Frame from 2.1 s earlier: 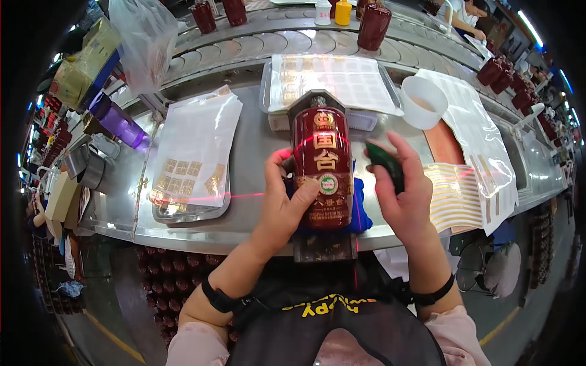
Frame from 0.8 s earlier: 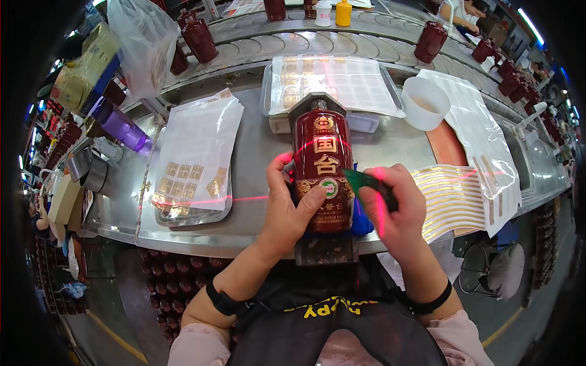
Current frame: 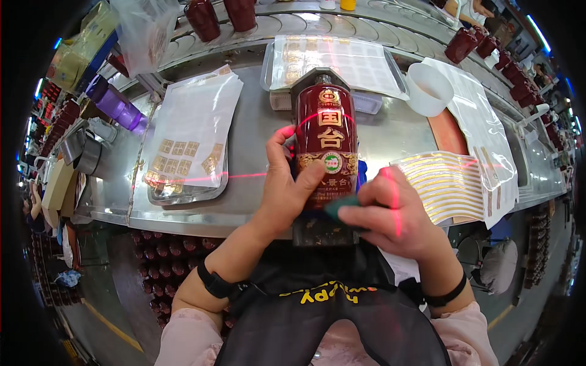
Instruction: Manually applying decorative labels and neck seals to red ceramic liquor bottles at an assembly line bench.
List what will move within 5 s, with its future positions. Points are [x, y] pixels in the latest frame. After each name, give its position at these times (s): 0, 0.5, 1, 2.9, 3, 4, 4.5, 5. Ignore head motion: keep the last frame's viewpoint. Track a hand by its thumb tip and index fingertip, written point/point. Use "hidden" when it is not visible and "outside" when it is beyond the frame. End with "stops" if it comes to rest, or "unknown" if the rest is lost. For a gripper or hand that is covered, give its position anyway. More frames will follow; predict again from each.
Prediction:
green plastic scraper: [342, 210] [353, 198] [362, 187] hidden hidden hidden hidden hidden
left hand: [322, 161]/[294, 129] [324, 183]/[296, 130] [330, 221]/[335, 190] [335, 207]/[302, 148] [337, 204]/[305, 143] [332, 211]/[301, 144] unknown
right hand: [366, 217]/[356, 203] [365, 216]/[363, 202] [361, 172]/[362, 166] [357, 198]/[354, 160] [357, 198]/[354, 160] [352, 200]/[353, 158] [350, 204]/[349, 166] [349, 205]/[350, 166]

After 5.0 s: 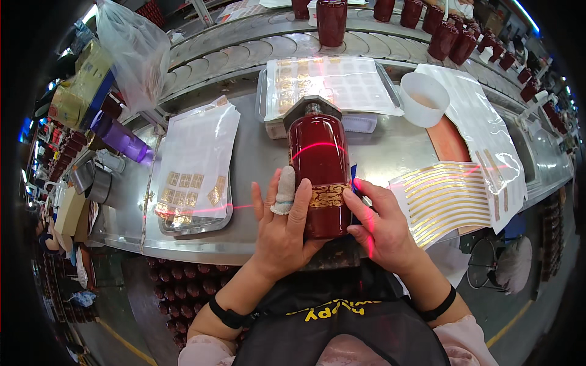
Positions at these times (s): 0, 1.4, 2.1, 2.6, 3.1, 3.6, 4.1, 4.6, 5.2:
red ceramic bottle with gold lettering: [320, 172] [318, 163] [318, 173] [318, 173] [312, 183] [316, 182] [318, 176] [321, 171] [317, 170]
green plastic scraper: hidden [372, 202] [373, 200] [379, 191] [379, 189] [382, 190] [380, 188] [379, 197] [377, 185]
left hand: [330, 234]/[306, 181] [352, 239]/[371, 217] [312, 241]/[292, 215] [313, 229]/[291, 202] [317, 231]/[296, 206] [320, 232]/[298, 205] [322, 231]/[304, 206] [340, 231]/[317, 189] [345, 225]/[332, 189]
right hand: [349, 229]/[345, 193] [373, 199]/[373, 186] [375, 197]/[376, 184] [379, 183]/[378, 172] [381, 180]/[378, 171] [383, 180]/[381, 170] [382, 183]/[380, 171] [378, 187]/[375, 180] [380, 184]/[380, 173]

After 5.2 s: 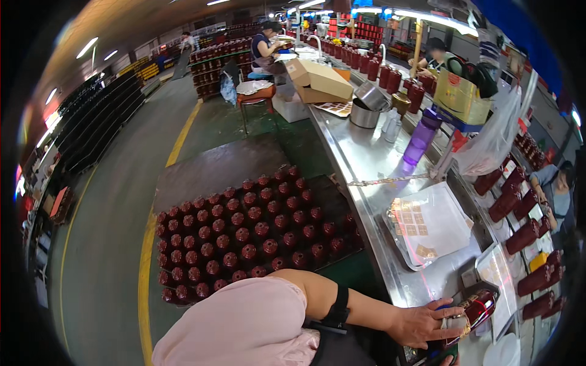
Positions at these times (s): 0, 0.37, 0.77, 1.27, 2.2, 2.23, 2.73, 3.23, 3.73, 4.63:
green plastic scraper: [445, 356] [439, 365] [444, 362] [447, 348] [450, 351] [450, 355] [475, 336] [459, 345] [458, 355] [440, 349]
left hand: [423, 348]/[462, 329] [425, 352]/[456, 344] [427, 343]/[459, 335] [426, 339]/[461, 310] [429, 333]/[458, 325] [429, 334]/[456, 329] [426, 334]/[454, 318] [426, 335]/[460, 312] [432, 330]/[451, 341] [427, 339]/[467, 317]
right hand: [450, 356]/[451, 355] [446, 362]/[444, 359] [453, 358]/[455, 356] [456, 343]/[456, 342] [443, 352]/[457, 345] [447, 354]/[460, 347] [459, 343]/[472, 336] [442, 355]/[456, 343] [454, 354]/[460, 351] [430, 362]/[446, 353]

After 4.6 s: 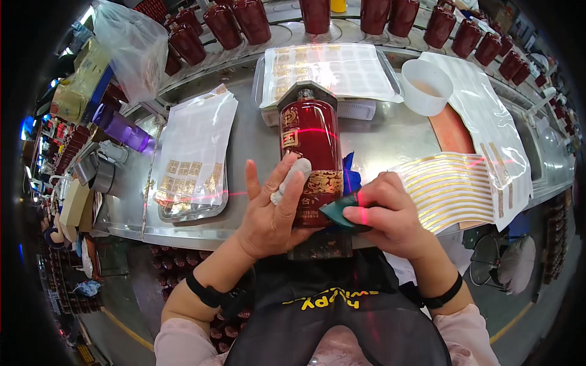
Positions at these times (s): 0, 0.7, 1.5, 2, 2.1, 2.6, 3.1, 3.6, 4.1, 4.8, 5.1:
green plastic scraper: [342, 212] [358, 192] [390, 185] [388, 186] [386, 187] [333, 203] [335, 214] [330, 186] [344, 171] [328, 251] [344, 222]
left hand: [321, 221]/[302, 168] [316, 221]/[316, 189] [326, 223]/[328, 171] [324, 215]/[348, 188] [325, 213]/[353, 189] [314, 218]/[290, 177] [316, 222]/[291, 186] [321, 219]/[270, 160] [326, 221]/[269, 160] [327, 222]/[280, 161] [330, 218]/[280, 157]
right hand: [360, 224]/[351, 212] [356, 181]/[360, 179] [396, 174]/[392, 173] [393, 174]/[391, 173] [392, 175]/[390, 174] [349, 205]/[342, 188] [354, 221]/[344, 207] [351, 207]/[345, 187] [346, 204]/[333, 184] [344, 243]/[328, 229] [342, 237]/[325, 222]

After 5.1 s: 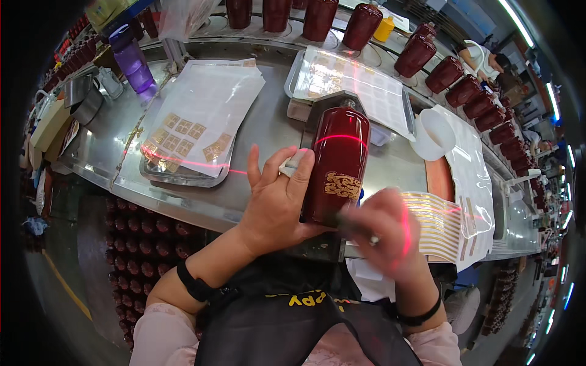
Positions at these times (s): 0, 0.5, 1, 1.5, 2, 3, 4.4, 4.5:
green plastic scraper: [355, 228] [375, 201] [346, 195] [374, 204] [346, 248] [425, 190] [370, 231] [370, 230]
left hand: [330, 222]/[309, 152] [335, 224]/[316, 152] [335, 225]/[318, 154] [326, 227]/[309, 155] [317, 231]/[300, 160] [309, 219]/[287, 160] [314, 211]/[299, 188] [315, 211]/[298, 187]
right hand: [345, 241]/[342, 223] [361, 211]/[366, 204] [352, 181]/[360, 184] [372, 197]/[372, 194] [355, 247]/[357, 234] [416, 194]/[416, 192] [348, 229]/[355, 225] [348, 229]/[355, 225]

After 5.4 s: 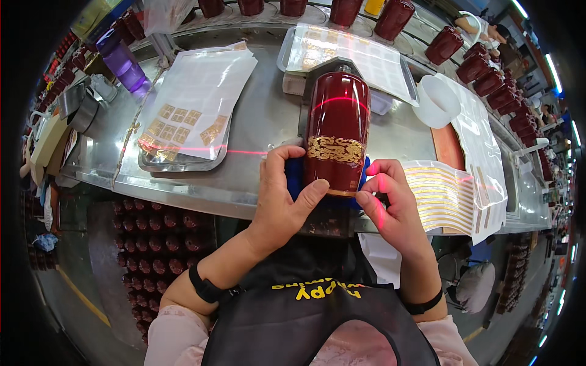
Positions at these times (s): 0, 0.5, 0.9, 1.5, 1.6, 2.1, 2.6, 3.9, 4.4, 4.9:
green plastic scraper: [382, 199] [379, 197] [377, 196] [377, 194] [376, 193] [376, 193] [376, 192] [376, 194] [393, 195] [391, 196]
left hand: [324, 183]/[299, 153] [323, 183]/[298, 153] [320, 182]/[296, 152] [302, 195]/[289, 169] [314, 208]/[312, 192] [319, 181]/[297, 149] [314, 179]/[294, 148] [313, 216]/[318, 214] [308, 210]/[316, 216] [325, 189]/[320, 173]
right hand: [357, 199]/[365, 197] [354, 201]/[364, 198] [347, 197]/[363, 195] [348, 197]/[363, 195] [349, 197]/[364, 195] [348, 197]/[363, 195] [347, 196]/[363, 195] [349, 196]/[363, 194] [371, 196]/[375, 201] [370, 200]/[378, 203]

